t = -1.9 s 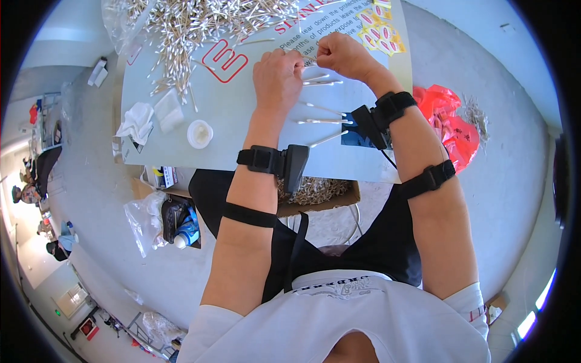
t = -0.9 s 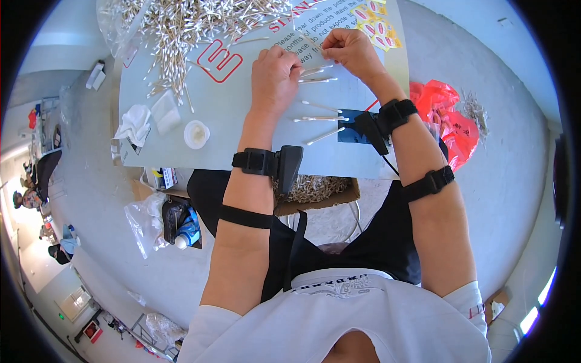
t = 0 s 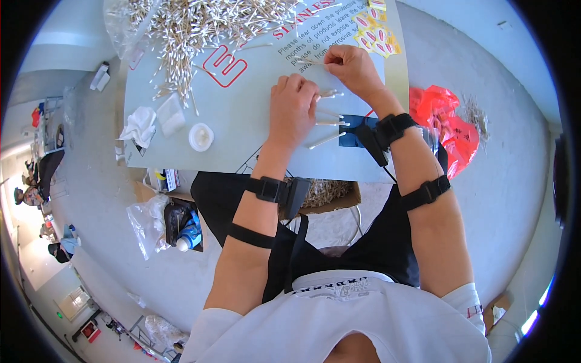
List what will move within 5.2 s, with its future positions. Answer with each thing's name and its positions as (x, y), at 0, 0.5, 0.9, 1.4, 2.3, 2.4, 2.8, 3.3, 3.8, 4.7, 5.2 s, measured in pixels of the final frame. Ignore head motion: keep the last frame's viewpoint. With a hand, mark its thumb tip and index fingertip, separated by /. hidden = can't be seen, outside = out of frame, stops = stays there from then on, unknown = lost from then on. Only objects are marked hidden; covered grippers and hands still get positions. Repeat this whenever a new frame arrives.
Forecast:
bunch of cotton swabs: (320, 93) (319, 109) (325, 104) (333, 110) (339, 118) (343, 119) (338, 117) (335, 117) (340, 119) (348, 118) (375, 128)
left hand: (315, 97)/(315, 92) (318, 106)/(317, 100) (322, 101)/(316, 77) (347, 139)/(326, 96) (324, 100)/(306, 75) (325, 100)/(309, 75) (316, 129)/(294, 105) (297, 92)/(290, 72) (338, 120)/(321, 84) (353, 144)/(345, 104) (376, 156)/(373, 115)
right hand: (328, 65)/(330, 63) (296, 31)/(305, 31) (330, 55)/(331, 54) (353, 95)/(351, 91) (368, 99)/(360, 83) (371, 99)/(363, 82) (379, 105)/(368, 88) (378, 99)/(373, 82) (348, 128)/(352, 97) (396, 137)/(404, 113) (393, 136)/(401, 113)

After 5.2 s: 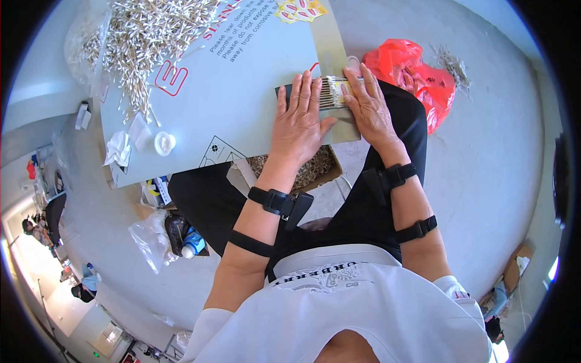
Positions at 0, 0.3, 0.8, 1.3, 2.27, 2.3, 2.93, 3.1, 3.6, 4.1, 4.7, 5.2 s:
bunch of cotton swabs: (325, 93) (325, 92) (324, 92) (323, 93) (341, 91) stops
bunch of cotton swabs: hidden hidden hidden hidden hidden hidden hidden hidden (208, 27) (231, 56) (247, 76) (252, 77)
left hand: (332, 119)/(316, 80) (330, 103)/(310, 70) (306, 75)/(309, 73) (298, 75)/(302, 76) (313, 77)/(306, 59) (317, 77)/(309, 59) (275, 84)/(269, 73) (246, 93)/(245, 86) (252, 93)/(253, 89) (231, 93)/(217, 72) (227, 99)/(222, 86) (231, 98)/(227, 78)
right hand: (344, 95)/(348, 71) (366, 79)/(374, 61) (361, 74)/(356, 75) (360, 74)/(355, 79) (367, 72)/(358, 85) (367, 72)/(358, 85) (358, 66)/(366, 55) (300, 60)/(302, 51) (209, 33)/(207, 21) (255, 69)/(240, 54) (276, 79)/(274, 68) (280, 76)/(281, 68)

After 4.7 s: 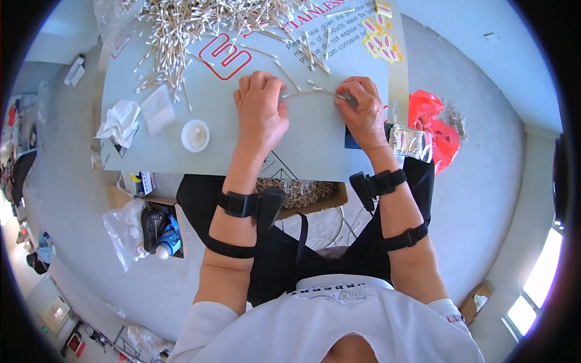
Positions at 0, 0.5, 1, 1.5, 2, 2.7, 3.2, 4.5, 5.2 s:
bunch of cotton swabs: (310, 89) (315, 92) (316, 95) (303, 100) (304, 101) (310, 97) (312, 103) (325, 118) (320, 115)
left hand: (278, 105)/(281, 90) (283, 105)/(289, 83) (292, 104)/(293, 80) (272, 91)/(280, 77) (277, 96)/(283, 92) (286, 108)/(294, 86) (300, 114)/(304, 101) (310, 122)/(312, 117) (320, 123)/(315, 85)
right hand: (338, 103)/(341, 92) (343, 101)/(346, 94) (342, 98)/(345, 93) (324, 100)/(328, 98) (311, 57)/(320, 57) (332, 89)/(332, 83) (327, 105)/(326, 98) (328, 51)/(335, 50) (322, 101)/(324, 98)

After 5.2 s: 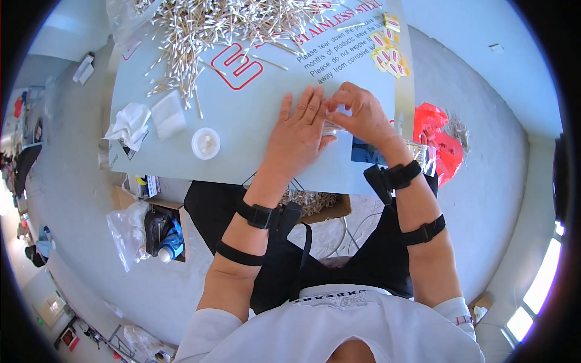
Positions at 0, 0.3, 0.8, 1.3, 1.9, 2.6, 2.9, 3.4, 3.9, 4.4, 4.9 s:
bunch of cotton swabs: (329, 127) (330, 126) (333, 123) (334, 125) (331, 122) (341, 133) (352, 135) (354, 133) (356, 126) (348, 124) (347, 127)
left hand: (328, 135)/(325, 97) (330, 138)/(328, 100) (329, 138)/(328, 102) (342, 136)/(333, 91) (335, 134)/(327, 94) (317, 118)/(297, 93) (344, 123)/(325, 97) (357, 154)/(348, 115) (357, 140)/(340, 106) (344, 148)/(335, 110) (347, 150)/(338, 111)
right hand: (331, 114)/(333, 110) (286, 54)/(300, 46) (296, 65)/(301, 64) (328, 84)/(331, 79) (334, 106)/(337, 105) (383, 115)/(374, 100) (379, 113)/(368, 98) (387, 114)/(370, 100) (381, 117)/(372, 104) (362, 141)/(363, 137) (361, 131)/(361, 129)

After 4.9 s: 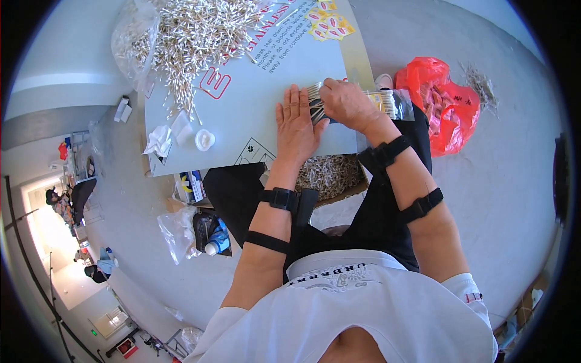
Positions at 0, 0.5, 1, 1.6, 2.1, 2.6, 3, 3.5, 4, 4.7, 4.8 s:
left hand: (324, 121)/(302, 90) (314, 116)/(304, 90) (322, 115)/(308, 86) (293, 84)/(284, 71) (304, 106)/(304, 95) (302, 94)/(302, 90) (308, 97)/(309, 86) (326, 107)/(310, 76) (329, 117)/(316, 84) (306, 100)/(302, 82) (315, 106)/(307, 81)
right hand: (327, 100)/(328, 98) (326, 97)/(324, 93) (333, 83)/(328, 79) (326, 77)/(323, 66) (330, 120)/(331, 115) (329, 119)/(332, 119) (330, 122)/(333, 120) (341, 99)/(341, 89) (335, 104)/(331, 94) (330, 99)/(331, 97) (331, 99)/(332, 101)

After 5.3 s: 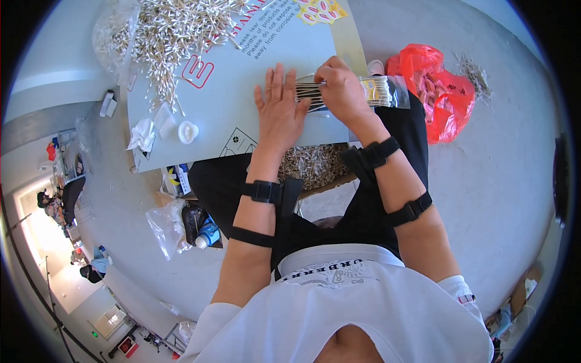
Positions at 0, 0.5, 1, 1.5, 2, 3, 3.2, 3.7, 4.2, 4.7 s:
left hand: (309, 100)/(292, 70) (305, 117)/(302, 115) (332, 125)/(308, 89) (300, 89)/(273, 66) (303, 72)/(293, 50) (298, 89)/(284, 66) (290, 92)/(285, 71) (317, 103)/(295, 74) (317, 104)/(295, 74) (280, 77)/(272, 62)
right hand: (323, 83)/(320, 79) (334, 103)/(336, 99) (337, 93)/(337, 87) (336, 74)/(331, 60) (337, 61)/(327, 51) (319, 62)/(317, 57) (320, 76)/(320, 74) (326, 77)/(325, 80) (327, 78)/(322, 71) (325, 75)/(324, 61)

